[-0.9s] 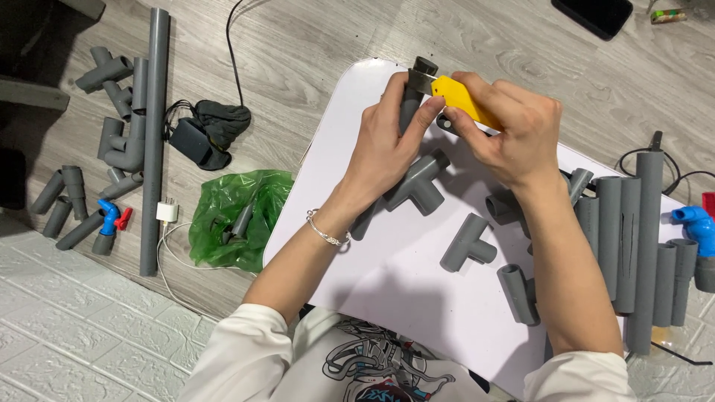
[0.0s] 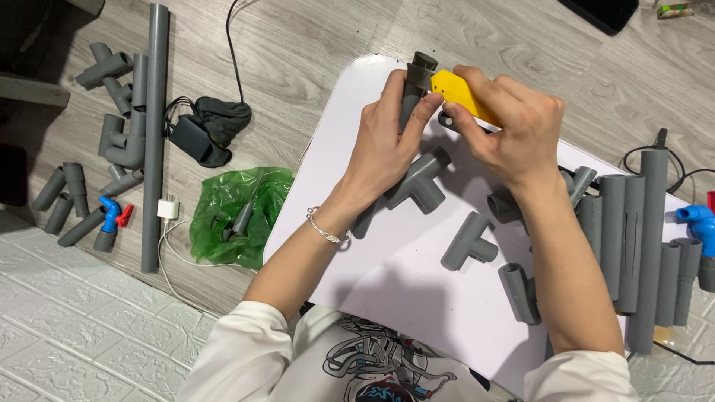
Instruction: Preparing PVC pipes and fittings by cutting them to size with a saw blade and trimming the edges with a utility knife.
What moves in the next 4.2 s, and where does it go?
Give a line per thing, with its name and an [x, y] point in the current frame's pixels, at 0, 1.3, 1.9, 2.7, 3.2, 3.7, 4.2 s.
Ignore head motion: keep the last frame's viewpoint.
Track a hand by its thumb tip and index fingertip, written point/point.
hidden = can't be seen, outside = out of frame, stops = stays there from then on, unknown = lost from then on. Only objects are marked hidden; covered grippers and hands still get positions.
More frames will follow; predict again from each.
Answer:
left hand: [435, 97]/[415, 105] [435, 94]/[413, 109] [431, 94]/[417, 103] [425, 88]/[427, 86] stops

